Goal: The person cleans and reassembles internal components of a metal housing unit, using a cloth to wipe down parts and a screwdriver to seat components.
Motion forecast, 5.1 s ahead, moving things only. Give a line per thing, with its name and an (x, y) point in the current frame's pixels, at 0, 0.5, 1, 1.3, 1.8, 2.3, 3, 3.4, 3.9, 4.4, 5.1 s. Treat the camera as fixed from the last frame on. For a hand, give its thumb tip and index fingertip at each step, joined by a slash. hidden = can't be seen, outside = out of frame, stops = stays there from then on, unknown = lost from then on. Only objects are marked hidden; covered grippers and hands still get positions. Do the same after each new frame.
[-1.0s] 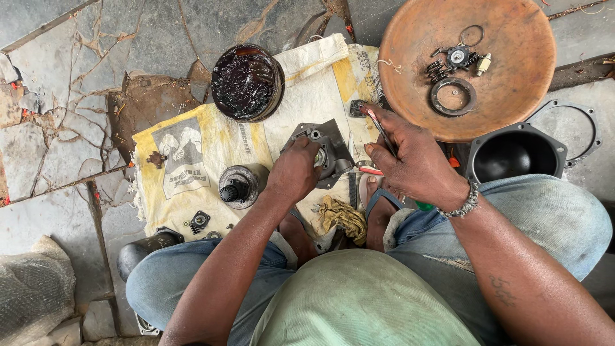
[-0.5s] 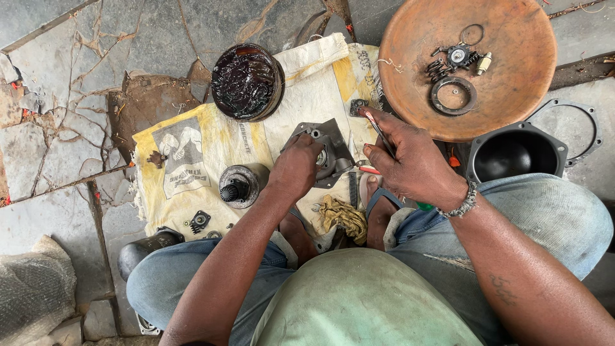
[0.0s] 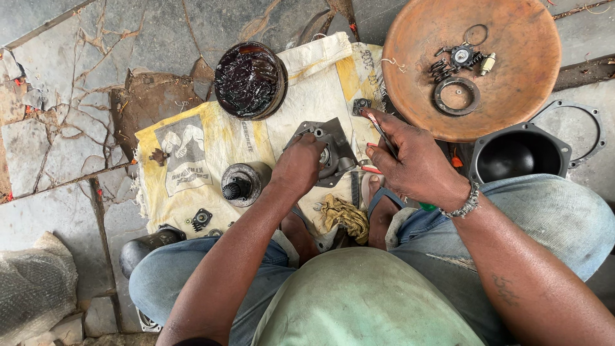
green-handled screwdriver: (400, 161) (399, 162) (398, 163) (397, 165) (397, 164) (399, 164) (397, 167) (399, 172) (398, 177) (396, 176) (394, 181)
stained yellow rag: (344, 217) (344, 217) (344, 217) (344, 217) (344, 217) (344, 217) (344, 217) (344, 217) (344, 217) (352, 218) (364, 214)
left hand: (315, 163)/(325, 139) (314, 162)/(320, 151) (319, 168)/(320, 150) (320, 167)/(319, 151) (322, 166)/(316, 152) (318, 164)/(311, 155) (320, 165)/(311, 159) (313, 165)/(310, 162) (316, 168)/(310, 166) (336, 210)/(335, 204) (349, 212)/(349, 205)
right hand: (371, 154)/(366, 114) (371, 154)/(366, 115) (369, 156)/(363, 114) (369, 156)/(365, 115) (368, 157)/(366, 114) (370, 159)/(368, 115) (370, 163)/(368, 121) (368, 166)/(373, 124) (368, 171)/(371, 130) (368, 173)/(368, 133) (366, 172)/(349, 147)

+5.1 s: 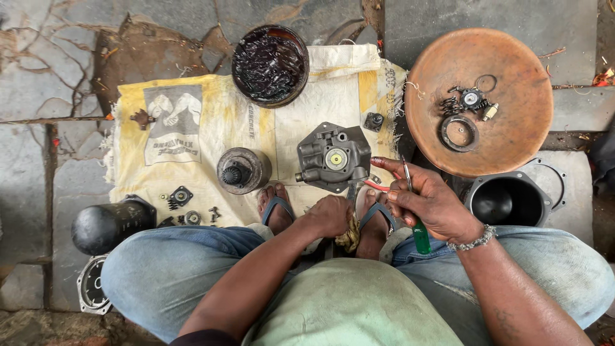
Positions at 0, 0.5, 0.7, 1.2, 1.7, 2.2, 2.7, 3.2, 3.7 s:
green-handled screwdriver: (415, 210) (394, 227) (371, 250) (367, 246) (329, 229) (327, 231) (341, 213) (349, 232) (363, 230)
stained yellow rag: (350, 229) (345, 225) (338, 199) (311, 192) (318, 182) (297, 178) (283, 179) (310, 176) (344, 201)
left hand: (338, 225)/(339, 218) (332, 236)/(329, 221) (326, 228)/(317, 209) (291, 195)/(306, 190) (312, 186)/(314, 181) (276, 162)/(287, 160) (272, 159)/(279, 155) (305, 173)/(308, 165) (338, 194)/(344, 191)
right hand: (389, 195)/(373, 164) (365, 212)/(351, 189) (362, 204)/(341, 215) (335, 240)/(323, 219) (326, 246)/(334, 231) (317, 246)/(316, 225) (337, 220)/(334, 207) (333, 220)/(330, 229) (343, 210)/(342, 214)

